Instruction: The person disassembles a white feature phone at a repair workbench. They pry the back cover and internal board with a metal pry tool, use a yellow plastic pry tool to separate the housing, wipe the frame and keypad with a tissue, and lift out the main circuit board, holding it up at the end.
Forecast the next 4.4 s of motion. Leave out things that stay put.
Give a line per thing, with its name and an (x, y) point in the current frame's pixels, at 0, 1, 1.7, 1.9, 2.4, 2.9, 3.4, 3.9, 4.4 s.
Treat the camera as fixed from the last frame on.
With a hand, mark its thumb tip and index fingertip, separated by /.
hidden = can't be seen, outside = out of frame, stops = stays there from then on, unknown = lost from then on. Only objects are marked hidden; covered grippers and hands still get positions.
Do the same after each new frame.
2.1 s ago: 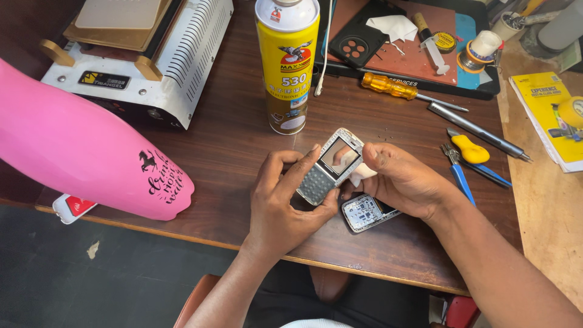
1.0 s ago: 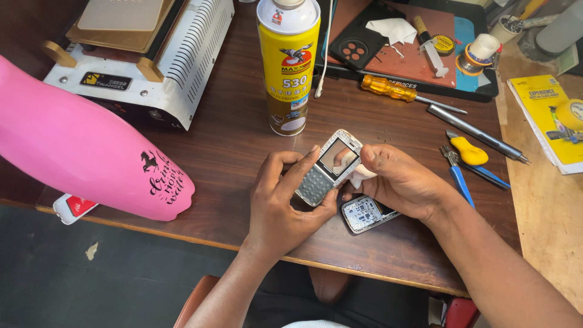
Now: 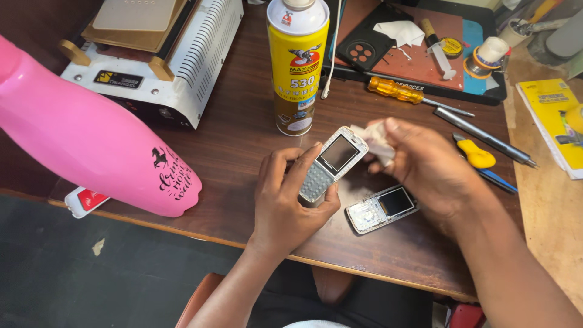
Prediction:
white phone front cover with keypad: (331, 165) (326, 168) (325, 172) (323, 174) (329, 166) (326, 164) (304, 169) (303, 169) (300, 166)
crumpled white tissue: (377, 143) (400, 149) (371, 163) (338, 164) (367, 149) (368, 158) (383, 142) (307, 179) (306, 177)
left hand: (331, 187)/(317, 144) (325, 190)/(315, 147) (326, 193)/(317, 150) (326, 192)/(319, 150) (333, 187)/(316, 156) (328, 191)/(303, 160) (282, 153)/(293, 171) (275, 149)/(291, 169) (274, 148)/(288, 167)
right hand: (393, 122)/(372, 132) (398, 129)/(411, 142) (357, 162)/(348, 150) (348, 176)/(333, 163) (365, 164)/(343, 144) (381, 144)/(365, 124) (378, 143)/(369, 120) (327, 204)/(306, 182) (322, 206)/(304, 181)

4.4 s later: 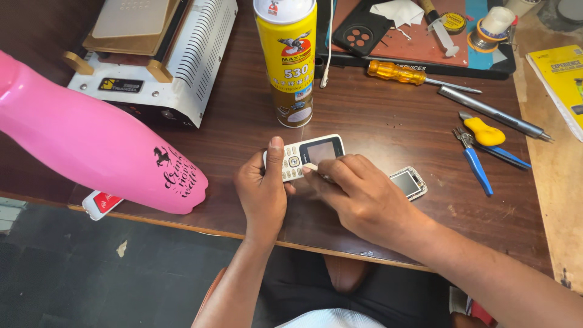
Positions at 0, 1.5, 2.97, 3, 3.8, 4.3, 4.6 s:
white phone front cover with keypad: (304, 158) (316, 158) stops
crumpled white tissue: (311, 168) (431, 224) (418, 202) (415, 202) (392, 216) (394, 209) (370, 212)
white phone rear housing frame: (405, 185) (387, 200) (384, 207) (383, 207) (382, 211) stops
phone circuit board with screen: (404, 185) (387, 200) (384, 206) (383, 207) (381, 211) stops
left hand: (277, 141)/(294, 160) (386, 225)/(368, 185) (370, 237)/(363, 195) stops
right hand: (329, 196)/(309, 172) (433, 223)/(420, 199) (424, 211)/(423, 193) (421, 210)/(420, 193) (407, 236)/(385, 212) (401, 215)/(395, 198) (384, 226)/(371, 210)

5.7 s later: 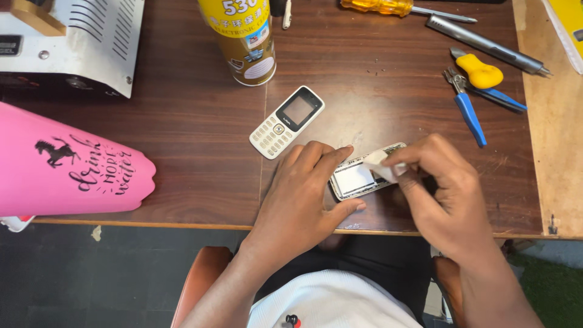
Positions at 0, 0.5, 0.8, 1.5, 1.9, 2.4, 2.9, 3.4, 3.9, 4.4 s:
crumpled white tissue: (381, 166) (354, 166) (334, 182) (350, 171) (359, 165) (360, 165) (333, 182) (385, 152) (385, 144) (388, 153)
white phone rear housing frame: (366, 173) (355, 179) (340, 178) (334, 172) (359, 177) (361, 174) (342, 172) (359, 177) stops
phone circuit board with screen: (364, 174) (352, 180) (353, 179) (355, 178) (356, 178) (359, 175) stops
left hand: (360, 209)/(347, 149) (360, 209)/(347, 149) (348, 205)/(344, 143) (345, 202)/(343, 143) (361, 207)/(345, 144) (359, 207)/(343, 144) (343, 204)/(343, 144) (357, 208)/(347, 158) stops
right hand: (400, 172)/(388, 164) (367, 181)/(364, 168) (351, 186)/(346, 178) (344, 193)/(338, 186) (375, 176)/(374, 168) (377, 170)/(375, 164) (356, 198)/(343, 190) (382, 170)/(384, 161) (382, 159)/(385, 155) (411, 153)/(413, 139)

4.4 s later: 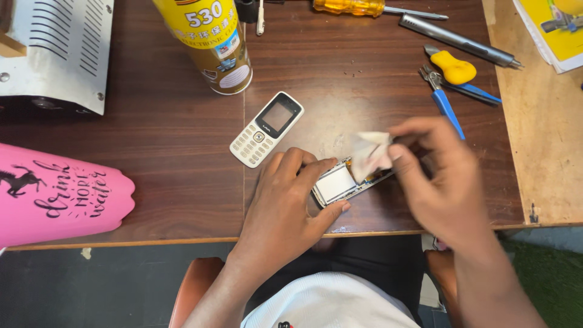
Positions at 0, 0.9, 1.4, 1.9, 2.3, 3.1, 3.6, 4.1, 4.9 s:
crumpled white tissue: (372, 153) (347, 156) (362, 157) (432, 144) (463, 149) stops
white phone rear housing frame: (349, 179) (344, 181) (348, 180) (353, 177) (352, 169) (337, 153) (341, 158) (340, 167) (330, 165)
phone circuit board with screen: (347, 179) (342, 181) (348, 180) (353, 176) (352, 169) (344, 161) (340, 157) (340, 167) (330, 165)
yellow-handled pry tool: (452, 67) (452, 67) (452, 67) (452, 67) (452, 67) (447, 62) (441, 158) (429, 173) (401, 179)
left hand: (343, 209)/(332, 162) (345, 209)/(334, 164) (342, 209)/(331, 165) (339, 209)/(328, 164) (336, 205)/(321, 159) (313, 192)/(346, 156) (355, 182)/(348, 158) (337, 172)/(350, 162) (341, 176)/(340, 162)
right hand: (394, 151)/(395, 138) (366, 163)/(361, 154) (372, 159)/(374, 156) (436, 143)/(437, 133) (464, 118)/(465, 95) (453, 69)/(461, 59) (423, 161)/(423, 144) (399, 163)/(406, 155) (372, 166)/(386, 162)

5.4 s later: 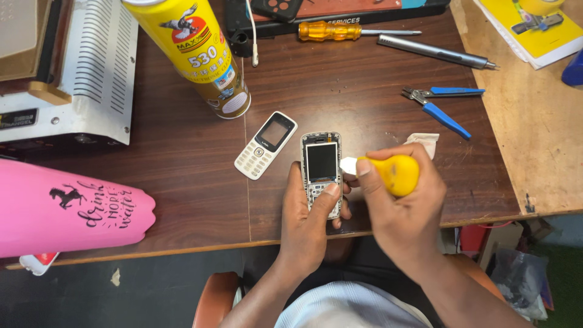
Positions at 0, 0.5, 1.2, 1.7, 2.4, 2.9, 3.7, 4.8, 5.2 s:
white phone rear housing frame: (322, 176) (323, 178) (320, 178) (326, 178) (322, 190) (325, 192) (321, 195) (340, 191) (341, 192)
phone circuit board with screen: (322, 176) (323, 178) (320, 178) (326, 178) (322, 190) (326, 192) (321, 195) (340, 191) (341, 192)
yellow-handled pry tool: (390, 172) (390, 168) (388, 172) (403, 166) (380, 195) (368, 203) (399, 166) (396, 172) (398, 172)
left hand: (334, 184)/(333, 171) (332, 184)/(331, 176) (346, 196)/(336, 176) (351, 194)/(336, 163) (344, 195)/(332, 172) (349, 200)/(329, 174) (361, 211)/(337, 181) (370, 209)/(352, 181) (371, 213)/(354, 183)
right hand: (363, 165)/(374, 163) (364, 164)/(373, 161) (362, 179)/(371, 164) (377, 157)/(388, 154) (354, 178)/(375, 171) (341, 181)/(364, 176) (377, 169)/(385, 158) (367, 173)/(371, 154) (386, 174)/(375, 155)

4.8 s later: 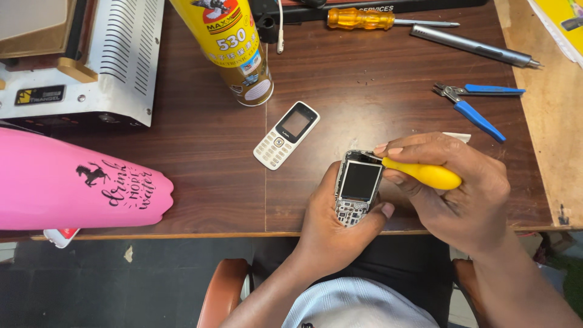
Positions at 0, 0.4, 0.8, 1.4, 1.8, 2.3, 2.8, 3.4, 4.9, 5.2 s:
white phone rear housing frame: (358, 188) (359, 189) (363, 200) (365, 195) (367, 186) (349, 166) (336, 164) (313, 172) (327, 169) (330, 169)
phone circuit board with screen: (358, 188) (359, 189) (364, 200) (365, 197) (367, 188) (349, 165) (338, 163) (326, 162) (363, 150) (363, 150)
yellow-handled pry tool: (423, 172) (424, 173) (431, 144) (437, 140) (469, 126) (434, 208) (384, 228) (371, 224) (518, 155) (502, 151)
left hand: (388, 208)/(371, 178) (389, 213)/(373, 181) (393, 223)/(378, 180) (391, 218)/(379, 180) (396, 216)/(379, 174) (315, 152)/(361, 150) (305, 160)/(340, 132) (299, 180)/(320, 149) (300, 161)/(334, 138) (302, 161)/(338, 140)
right hand: (388, 171)/(395, 151) (409, 173)/(399, 153) (404, 169)/(402, 153) (413, 165)/(410, 150) (433, 142)/(442, 120) (404, 203)/(415, 188) (355, 214)/(370, 202) (355, 208)/(368, 195) (506, 143)/(520, 144) (503, 151)/(508, 146)

